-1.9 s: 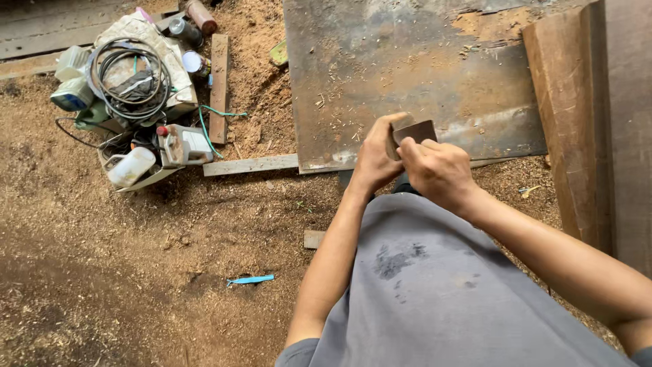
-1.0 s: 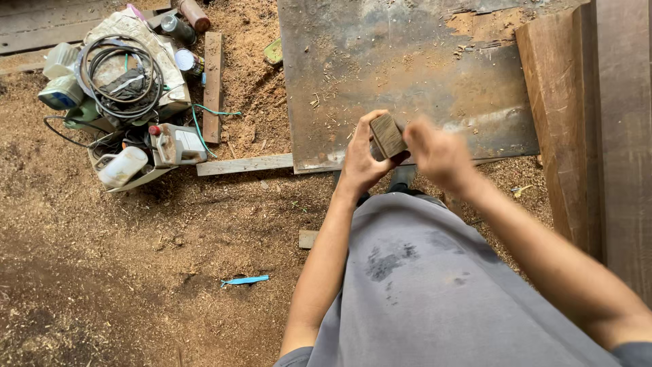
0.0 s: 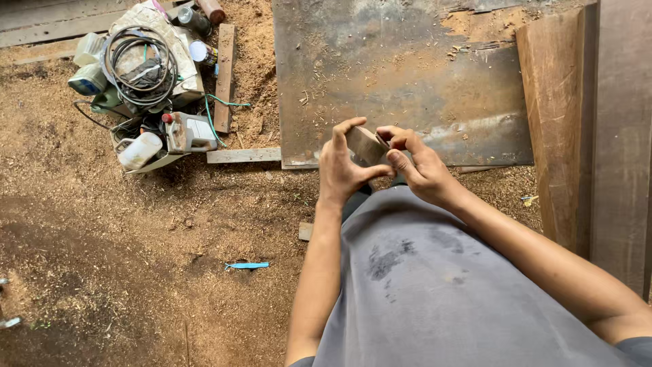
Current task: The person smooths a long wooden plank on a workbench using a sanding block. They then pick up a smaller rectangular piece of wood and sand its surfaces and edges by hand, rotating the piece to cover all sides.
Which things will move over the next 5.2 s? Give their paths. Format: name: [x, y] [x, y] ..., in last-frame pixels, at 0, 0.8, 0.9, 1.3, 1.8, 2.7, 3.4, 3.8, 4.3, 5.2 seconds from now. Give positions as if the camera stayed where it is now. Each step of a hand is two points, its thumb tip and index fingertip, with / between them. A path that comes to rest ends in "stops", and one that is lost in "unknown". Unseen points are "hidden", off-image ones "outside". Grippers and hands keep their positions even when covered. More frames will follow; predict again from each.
rectangular piece of wood: [367, 146] [366, 124] [362, 124] [375, 141] [364, 139] [365, 152] [374, 153] [370, 149] [391, 135] [396, 148]
dark brown sanding pad: [384, 143] [389, 116] [384, 116] [393, 115] [378, 129] [373, 146] [402, 114] [389, 137] [374, 154] [377, 167]
left hand: [398, 172]/[359, 115] [383, 143]/[353, 93] [387, 145]/[355, 92] [391, 146]/[369, 118] [394, 148]/[363, 111] [395, 155]/[362, 111] [387, 163]/[368, 118] [377, 158]/[360, 134] [369, 180]/[363, 150] [387, 186]/[374, 175]
right hand: [392, 156]/[389, 143] [380, 142]/[373, 121] [379, 140]/[370, 119] [385, 140]/[378, 121] [374, 148]/[365, 128] [372, 162]/[362, 144] [395, 139]/[387, 124] [396, 144]/[384, 128] [380, 164]/[368, 144] [388, 181]/[379, 172]

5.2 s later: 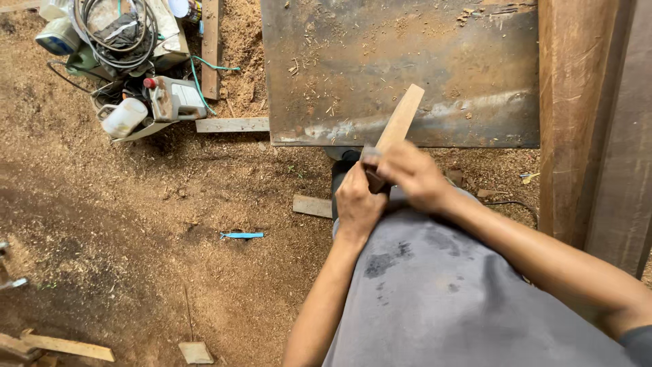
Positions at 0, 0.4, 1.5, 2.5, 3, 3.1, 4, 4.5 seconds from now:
rectangular piece of wood: [393, 135] [393, 133] [392, 146] [384, 141] [354, 132] [346, 127] [354, 123] [347, 126]
dark brown sanding pad: [373, 157] [371, 155] [400, 115] [397, 104] [408, 105] [405, 108] [403, 109] [389, 113]
left hand: [383, 176]/[369, 164] [387, 179]/[371, 158] [387, 186]/[369, 164] [379, 176]/[359, 157] [322, 155]/[311, 141] [311, 148]/[299, 133] [308, 143]/[316, 126] [342, 144]/[342, 112]
right hand: [384, 172]/[375, 162] [386, 154]/[379, 145] [398, 129]/[394, 122] [393, 112]/[392, 110] [405, 109]/[411, 98] [400, 113]/[407, 100] [393, 111]/[405, 107] [378, 119]/[386, 112]

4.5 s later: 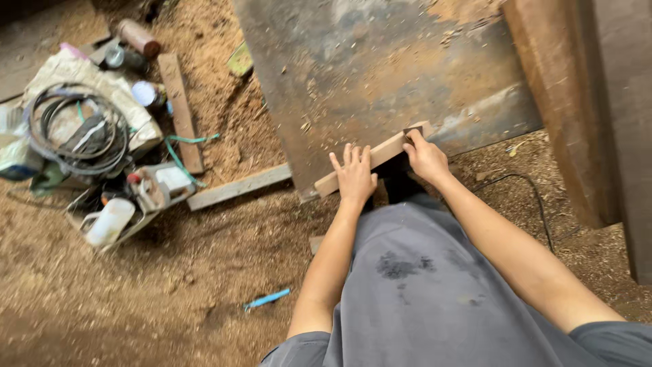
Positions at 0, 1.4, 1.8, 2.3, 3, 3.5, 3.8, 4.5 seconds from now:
rectangular piece of wood: [375, 157] [400, 165] [394, 171] [405, 171] [404, 168] [403, 171] [399, 169] [404, 164]
dark brown sanding pad: [413, 135] [429, 175] [406, 170] [448, 175] [445, 175] [439, 180] [436, 178] [444, 172]
left hand: [374, 176]/[366, 146] [431, 180]/[423, 149] [408, 164]/[402, 142] [427, 186]/[422, 161] [425, 182]/[420, 154] [421, 179]/[423, 149] [420, 177]/[416, 150] [419, 160]/[415, 140]
right hand: [404, 144]/[408, 135] [423, 199]/[414, 143] [404, 197]/[388, 142] [440, 201]/[423, 143] [437, 200]/[423, 144] [433, 202]/[415, 151] [430, 203]/[412, 150] [439, 196]/[422, 141]

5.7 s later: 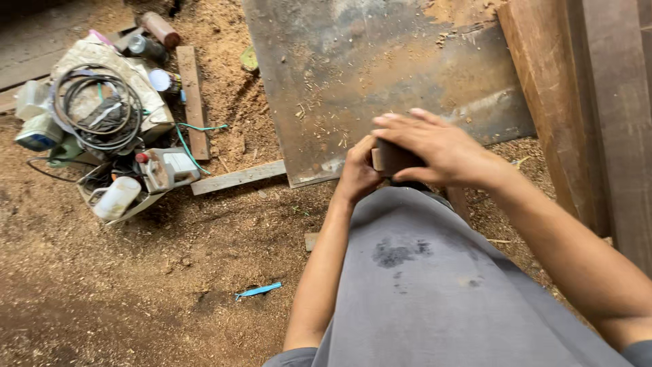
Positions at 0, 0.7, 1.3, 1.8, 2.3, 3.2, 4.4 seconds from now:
rectangular piece of wood: [378, 159] [372, 163] [374, 162] [380, 162] [385, 162] [379, 163] [391, 155]
dark brown sanding pad: [399, 156] [402, 162] [394, 160] [381, 165] [416, 155] [402, 175] [419, 153]
left hand: [398, 163]/[389, 139] [388, 167]/[383, 144] [399, 166]/[389, 139] [405, 176]/[393, 137] [404, 169]/[396, 144] [401, 189]/[399, 161] [404, 160]/[406, 137]
right hand: [396, 182]/[377, 129] [401, 186]/[379, 137] [391, 186]/[374, 135] [383, 188]/[361, 141] [408, 180]/[393, 127] [401, 198]/[381, 159] [415, 185]/[396, 144]

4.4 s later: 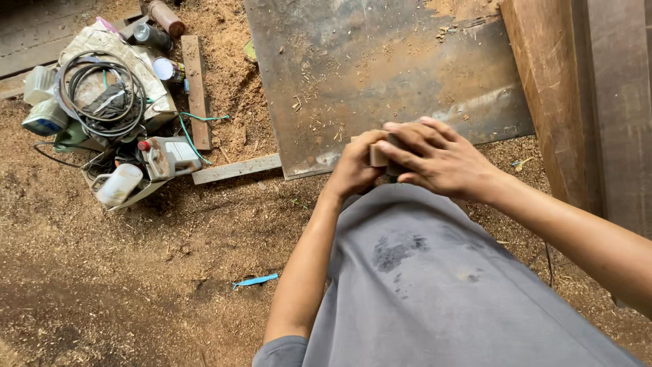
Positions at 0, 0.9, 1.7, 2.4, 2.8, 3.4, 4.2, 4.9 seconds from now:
dark brown sanding pad: [399, 153] [397, 140] [386, 123] [388, 167] [387, 142] [377, 170] [375, 177] [372, 178]
left hand: [389, 159]/[392, 136] [395, 160]/[382, 135] [405, 167]/[381, 123] [401, 167]/[383, 126] [400, 168]/[385, 135] [400, 172]/[385, 135] [399, 177]/[383, 136] [391, 161]/[371, 124]
right hand: [396, 185]/[377, 143] [390, 172]/[377, 136] [397, 163]/[377, 144] [387, 186]/[373, 171] [389, 161]/[377, 143] [391, 190]/[370, 174] [386, 194]/[366, 178] [383, 194]/[365, 182]

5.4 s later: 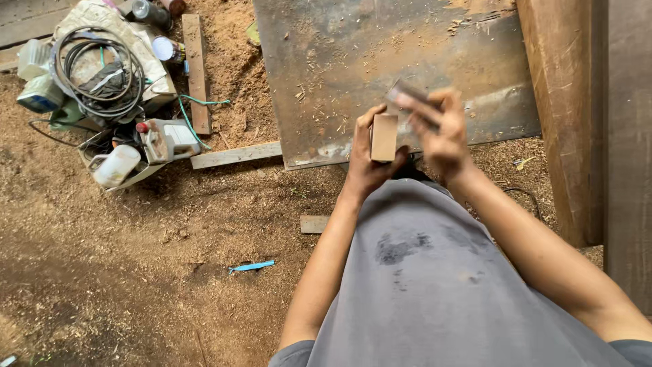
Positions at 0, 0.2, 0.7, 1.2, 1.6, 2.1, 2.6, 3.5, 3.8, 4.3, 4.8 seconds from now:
rectangular piece of wood: [384, 138] [383, 135] [395, 125] [392, 138] [393, 132] [384, 152] [390, 144] [388, 143] [395, 156] [380, 139] [394, 160]
dark brown sanding pad: [413, 103] [437, 107] [392, 150] [390, 135] [385, 154] [394, 129] [385, 158] [413, 117] [415, 128] [421, 143] [409, 155]
left hand: [406, 148]/[381, 106] [415, 153]/[375, 105] [417, 143]/[402, 113] [419, 148]/[400, 116] [417, 166]/[394, 122] [410, 163]/[390, 115] [409, 161]/[393, 113] [397, 155]/[387, 113] [411, 163]/[399, 127] [397, 151]/[380, 122] [394, 171]/[400, 141]
right hand: [410, 120]/[402, 101] [436, 116]/[438, 86] [397, 165]/[383, 144] [397, 155]/[384, 130] [395, 172]/[376, 151] [398, 154]/[383, 131] [397, 167]/[377, 150] [409, 135]/[400, 114] [420, 140]/[403, 128] [417, 149]/[400, 119] [414, 161]/[393, 142]

